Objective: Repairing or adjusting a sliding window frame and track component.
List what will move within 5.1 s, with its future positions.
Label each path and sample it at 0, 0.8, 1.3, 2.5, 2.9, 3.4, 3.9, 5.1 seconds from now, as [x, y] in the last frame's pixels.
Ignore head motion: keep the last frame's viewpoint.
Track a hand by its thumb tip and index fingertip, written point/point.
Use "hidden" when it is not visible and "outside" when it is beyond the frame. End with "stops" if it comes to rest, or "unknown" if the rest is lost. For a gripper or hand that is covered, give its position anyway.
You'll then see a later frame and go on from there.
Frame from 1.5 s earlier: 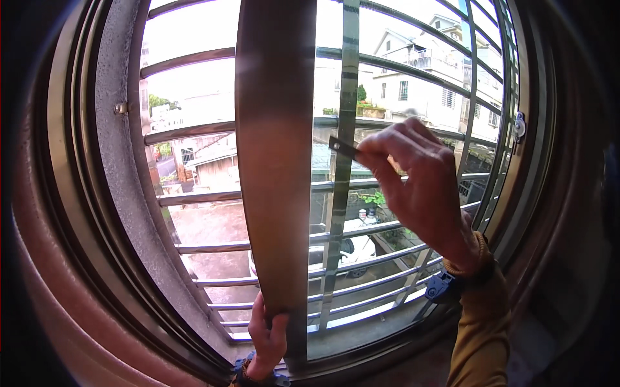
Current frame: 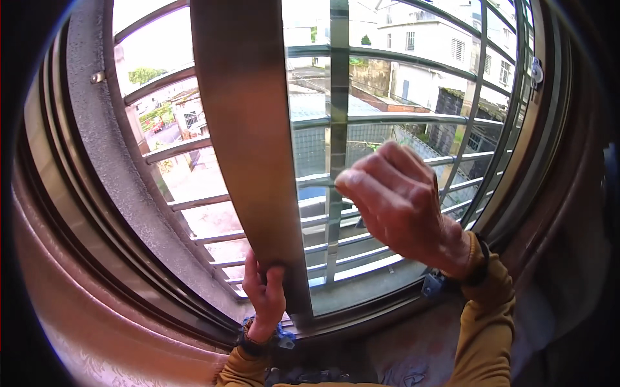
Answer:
flat metal scraper blade: hidden hidden hidden [389, 286] [394, 274] [392, 283] [409, 276] [386, 281]
left hand: [279, 264]/[268, 243] [273, 262]/[260, 237] [275, 259]/[260, 236] [247, 244]/[234, 226] [250, 249]/[237, 232] [253, 254]/[236, 236] [254, 257]/[240, 238] [249, 252]/[236, 232]
right hand: [353, 176]/[355, 177] [350, 272]/[346, 266] [348, 274]/[343, 268] [393, 284]/[393, 286] [399, 273]/[397, 275] [398, 283]/[397, 284] [415, 275]/[414, 276] [390, 280]/[388, 280]

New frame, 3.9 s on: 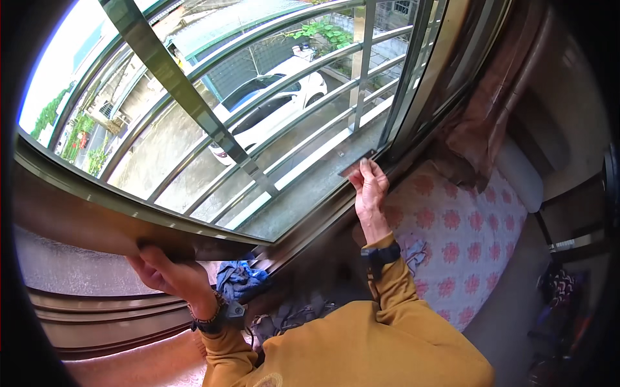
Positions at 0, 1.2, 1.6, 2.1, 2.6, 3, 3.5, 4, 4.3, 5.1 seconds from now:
flat metal scraper blade: [356, 164] [330, 179] [335, 187] [313, 159] [349, 170] [362, 155] [352, 144] [359, 162] [360, 130] [372, 141]
left hand: [141, 252]/[131, 231] [133, 250]/[123, 228] [129, 248]/[123, 228] [127, 247]/[121, 228] [126, 250]/[120, 229] [127, 249]/[118, 232] [128, 248]/[119, 230] [131, 250]/[121, 233] [134, 248]/[123, 234] [132, 247]/[123, 227]
right hand: [364, 160]/[363, 162] [335, 175]/[334, 177] [341, 181]/[339, 184] [326, 157]/[322, 156] [354, 166]/[351, 169] [368, 152]/[365, 156] [360, 142]/[357, 145] [364, 156]/[361, 161] [370, 128]/[367, 133] [381, 136]/[378, 139]

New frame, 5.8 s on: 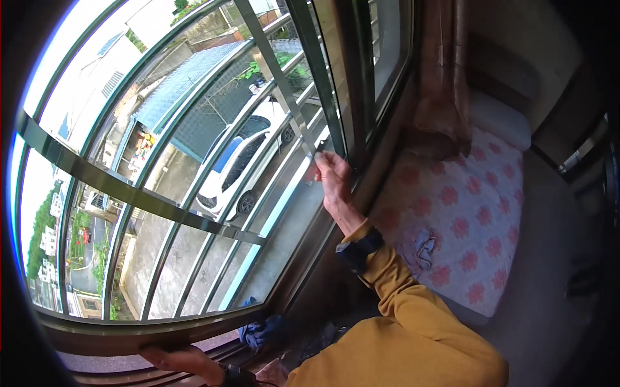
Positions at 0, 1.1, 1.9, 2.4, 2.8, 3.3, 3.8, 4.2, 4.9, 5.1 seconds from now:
flat metal scraper blade: [314, 163] [322, 155] [293, 105] [314, 183] [327, 235] [337, 278] [304, 308] [307, 311] [314, 317] [347, 296]
blue rag: [260, 332] [260, 332] [260, 332] [260, 332] [260, 332] [260, 332] [255, 321] [259, 324] [293, 332] [329, 337]
left hand: [146, 356]/[136, 335] [146, 358]/[134, 333] [151, 353]/[138, 336] [144, 350]/[135, 333] [148, 333]/[138, 321] [211, 326]/[205, 318] [261, 329]/[243, 321] [257, 332]/[244, 325] [269, 338]/[272, 322] [304, 339]/[315, 324]
right hand: [317, 154]/[316, 159] [329, 145]/[326, 149] [294, 100]/[292, 104] [320, 173]/[317, 174] [331, 224]/[329, 223] [340, 270]/[339, 269] [304, 304]/[305, 304] [272, 318]/[272, 314] [313, 312]/[312, 314] [354, 298]/[347, 299]

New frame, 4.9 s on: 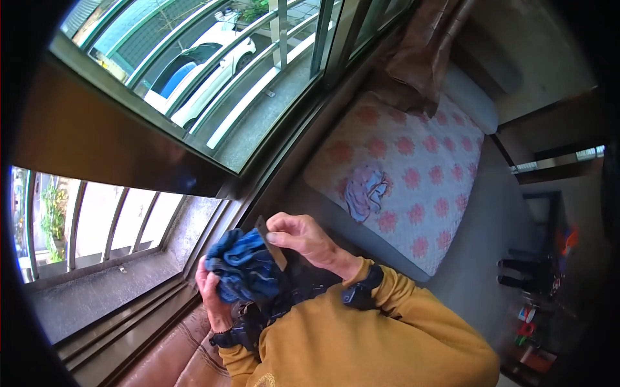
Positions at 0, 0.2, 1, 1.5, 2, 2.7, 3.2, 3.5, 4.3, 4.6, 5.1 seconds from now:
flat metal scraper blade: [271, 244] [311, 219] [399, 192] [401, 223] [394, 213] [406, 206] hidden hidden [341, 237] [328, 239] [315, 241]
blue rag: [243, 265] [289, 271] [357, 242] [339, 238] [343, 241] [363, 239] [387, 239] [371, 253] [359, 280] [350, 281] [340, 280]
left hand: [214, 275]/[217, 253] [259, 273]/[270, 255] [335, 224]/[346, 212] [336, 216]/[346, 215] [343, 216]/[353, 223] [365, 217]/[371, 216] [387, 215]/[396, 213] [368, 225]/[376, 222] [352, 248]/[356, 250] [342, 246]/[347, 254] [326, 246]/[335, 252]
right hand: [271, 237]/[269, 239] [319, 222]/[311, 222] [405, 193]/[402, 193] [403, 223]/[400, 225] [398, 215]/[395, 218] [410, 212]/[406, 215] [425, 219]/[422, 219] [400, 204]/[397, 206] [343, 231]/[340, 234] [331, 235]/[329, 235] [314, 236]/[314, 238]

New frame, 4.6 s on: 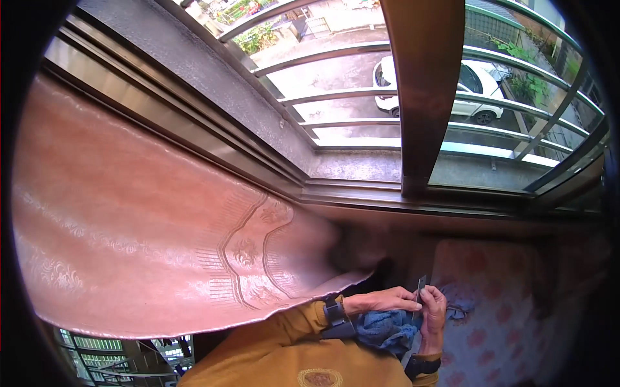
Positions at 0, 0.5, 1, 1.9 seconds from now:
flat metal scraper blade: [419, 291] [413, 281] [401, 283] [374, 306]
blue rag: [386, 329] [383, 320] [378, 316] [371, 332]
left hand: [420, 307]/[411, 315] [414, 293]/[409, 303] [406, 297]/[407, 303] [378, 310]/[382, 318]
right hand: [424, 293]/[422, 291] [417, 278]/[414, 279] [417, 275]/[408, 276] [441, 296]/[459, 292]

